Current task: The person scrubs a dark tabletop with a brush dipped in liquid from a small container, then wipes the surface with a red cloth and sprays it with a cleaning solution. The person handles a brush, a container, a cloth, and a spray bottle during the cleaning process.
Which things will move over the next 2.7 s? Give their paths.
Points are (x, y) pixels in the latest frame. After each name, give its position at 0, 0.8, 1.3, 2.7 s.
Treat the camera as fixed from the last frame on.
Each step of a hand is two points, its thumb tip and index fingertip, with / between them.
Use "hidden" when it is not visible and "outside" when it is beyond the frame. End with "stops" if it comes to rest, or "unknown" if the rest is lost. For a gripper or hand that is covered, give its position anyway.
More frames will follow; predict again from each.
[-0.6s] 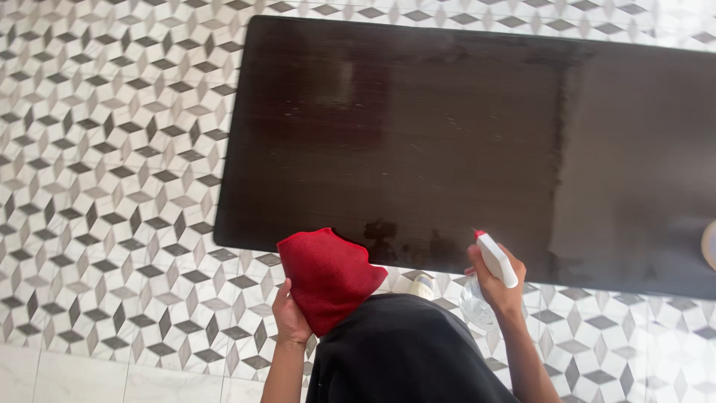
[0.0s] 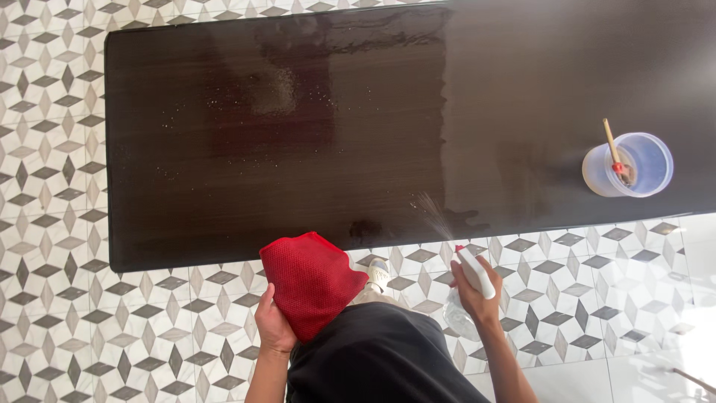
red cloth: (310, 282) (305, 298) (301, 305) (316, 253)
clear spray bottle with white and red trigger head: (470, 291) (397, 277) (403, 261) (483, 196)
left hand: (269, 284)/(293, 271) (264, 313)/(287, 295) (259, 318)/(283, 296) (289, 250)/(311, 240)
right hand: (453, 262)/(457, 254) (371, 263)/(381, 269) (379, 246)/(384, 241) (475, 178)/(510, 158)

